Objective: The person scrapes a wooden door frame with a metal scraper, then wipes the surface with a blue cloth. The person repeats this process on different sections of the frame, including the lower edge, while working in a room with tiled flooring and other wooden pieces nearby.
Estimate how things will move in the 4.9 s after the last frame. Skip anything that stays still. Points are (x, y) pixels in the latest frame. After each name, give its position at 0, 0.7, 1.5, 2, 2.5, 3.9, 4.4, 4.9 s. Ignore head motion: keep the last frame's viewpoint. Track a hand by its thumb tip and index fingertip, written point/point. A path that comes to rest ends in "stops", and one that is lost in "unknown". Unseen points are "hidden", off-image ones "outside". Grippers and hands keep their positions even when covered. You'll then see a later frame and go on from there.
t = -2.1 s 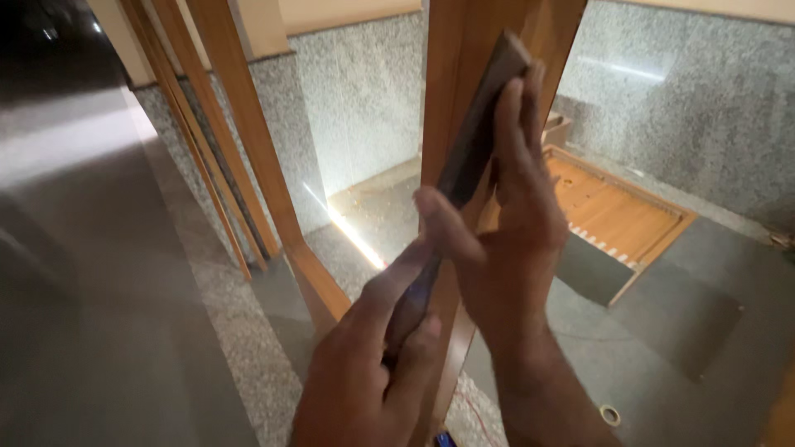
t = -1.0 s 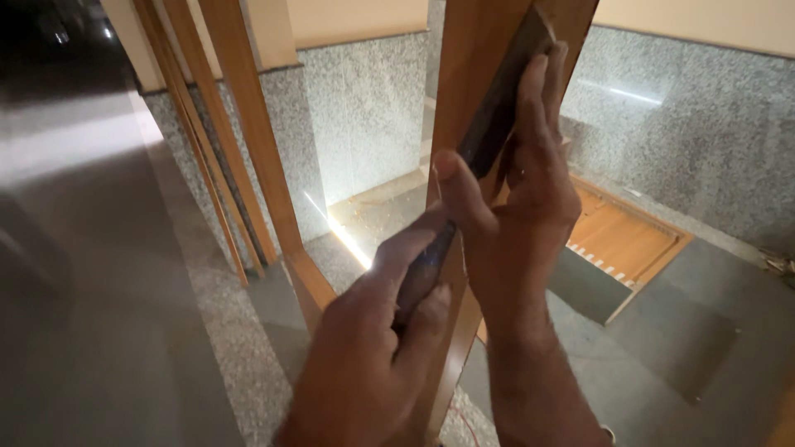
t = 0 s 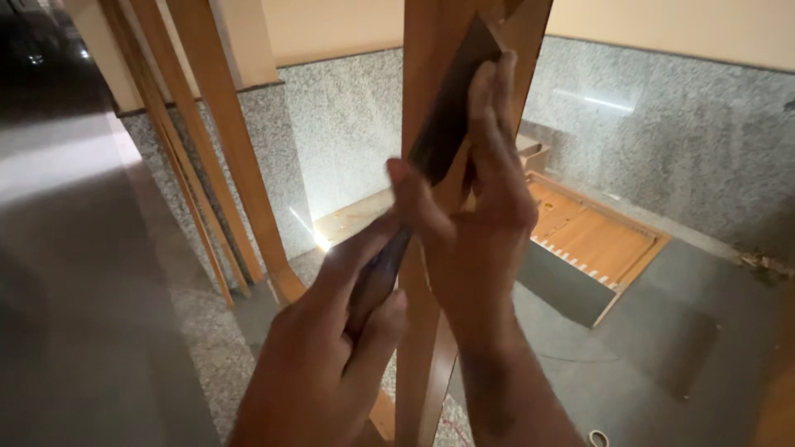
wide metal chisel with blue-collared handle: (425, 174) (440, 151) (390, 286) (454, 272) (460, 277) (450, 252) (454, 205) (449, 219)
left hand: (412, 287)/(400, 203) (411, 283)/(397, 203) (404, 382)/(377, 333) (447, 370)/(420, 311) (426, 288)/(428, 281) (466, 177)/(446, 201) (469, 135)/(442, 158) (460, 136)/(439, 162)
right hand: (401, 159)/(489, 78) (410, 143)/(501, 57) (445, 196)/(481, 140) (470, 351)/(476, 283) (470, 387)/(468, 322) (445, 348)/(451, 293) (446, 323)/(458, 269) (441, 319)/(455, 266)

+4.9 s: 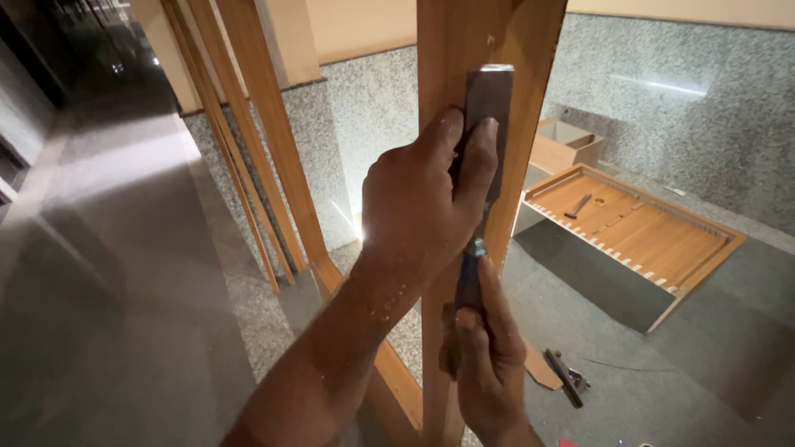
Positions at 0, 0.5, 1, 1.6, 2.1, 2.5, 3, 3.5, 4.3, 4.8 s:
wide metal chisel with blue-collared handle: (481, 214) (484, 187) (492, 157) (521, 266) (573, 280) (547, 287) (589, 322) (588, 341) (611, 386) outside
left hand: (491, 126)/(470, 154) (498, 90)/(480, 97) (506, 53)/(491, 80) (522, 28)/(463, 64) unknown
right hand: (471, 315)/(487, 262) (467, 292)/(485, 234) (472, 269)/(490, 209) (509, 364)/(535, 310) (552, 372)/(579, 326) (539, 384)/(564, 334) (577, 418)/(603, 363) (584, 438)/(605, 385) outside/(596, 443) outside

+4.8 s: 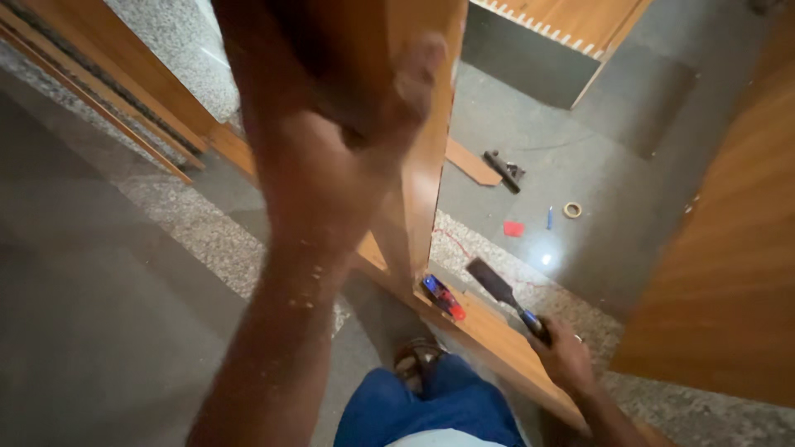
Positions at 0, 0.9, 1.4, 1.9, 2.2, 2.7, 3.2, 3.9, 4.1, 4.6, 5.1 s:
wide metal chisel with blue-collared handle: (512, 302) (502, 365) stops
small blue and red hand plane: (442, 298) (455, 303) (453, 273) (449, 226) (392, 152) (378, 22) (352, 16) outside (371, 72) outside outside
right hand: (524, 332)/(534, 312) (450, 323)/(457, 300) (411, 255)/(412, 233) (432, 226)/(448, 183) (377, 180)/(407, 109) (360, 55)/outside (333, 31)/outside outside (343, 95)/(346, 31) (349, 38)/outside outside

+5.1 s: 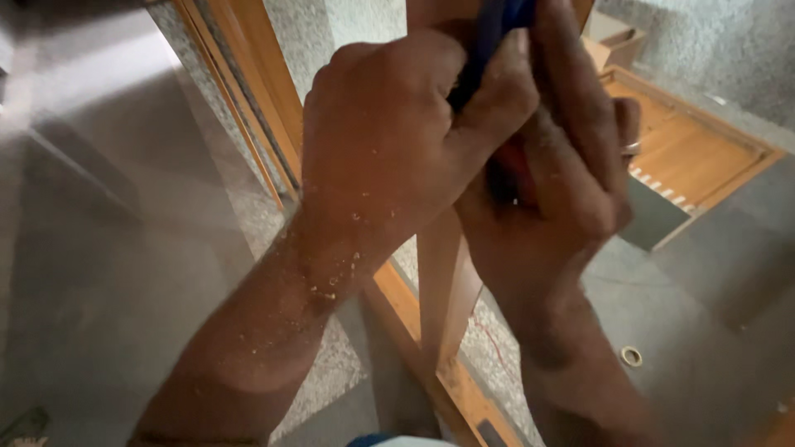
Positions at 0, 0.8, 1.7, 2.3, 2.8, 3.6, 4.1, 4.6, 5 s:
small blue and red hand plane: (499, 81) (455, 232) (469, 193) (517, 307) (497, 316) (448, 249) (457, 240) (465, 74) (456, 62)
left hand: (503, 113)/(440, 154) (493, 201)/(440, 228) (490, 185)/(442, 198) (519, 283)/(469, 279) (491, 158)/(423, 173) (457, 247)/(431, 263) (471, 227)/(431, 247) (463, 102)/(416, 151) (444, 79)/(423, 129)
right hand: (470, 141)/(508, 98) (423, 208)/(451, 173) (433, 210)/(474, 170) (498, 309)/(523, 266) (485, 332)/(501, 292) (431, 260)/(448, 247) (435, 243)/(458, 222) (444, 143)/(467, 100) (438, 128)/(460, 83)

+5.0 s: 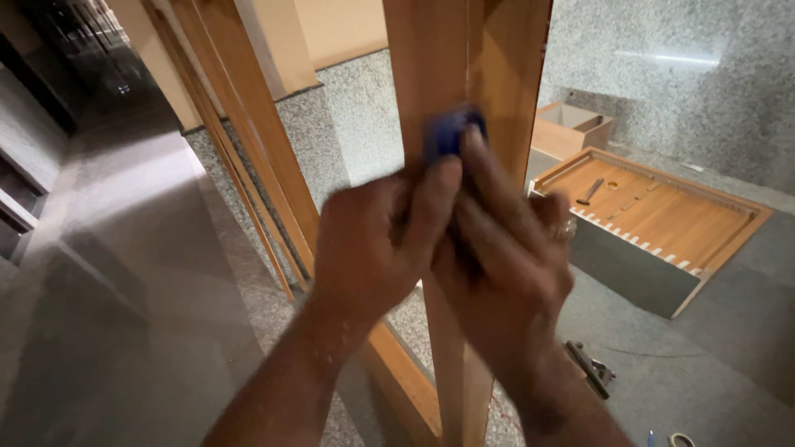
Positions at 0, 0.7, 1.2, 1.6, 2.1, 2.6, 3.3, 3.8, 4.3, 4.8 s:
small blue and red hand plane: (455, 180) (570, 346) (587, 400) (588, 424) outside outside outside outside outside outside
left hand: (448, 195)/(433, 230) (493, 278)/(463, 280) (498, 324)/(467, 323) (496, 357)/(469, 339) outside/(587, 446) outside outside outside outside outside
right hand: (445, 229)/(460, 195) (560, 354)/(588, 314) (582, 408)/(601, 366) (590, 431)/(607, 387) outside outside outside outside outside outside

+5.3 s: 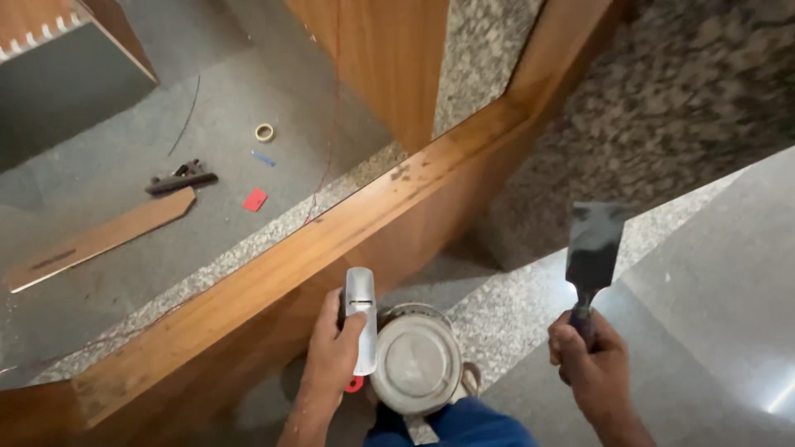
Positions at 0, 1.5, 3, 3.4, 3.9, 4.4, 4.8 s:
wide metal chisel with blue-collared handle: (586, 292) (653, 250) outside hidden hidden hidden hidden
small blue and red hand plane: (360, 320) (424, 165) hidden hidden hidden hidden hidden
left hand: (365, 310)/(359, 283) (435, 175)/(428, 145) unknown
right hand: (566, 326)/(560, 336) (616, 249)/(614, 252) outside outside unknown

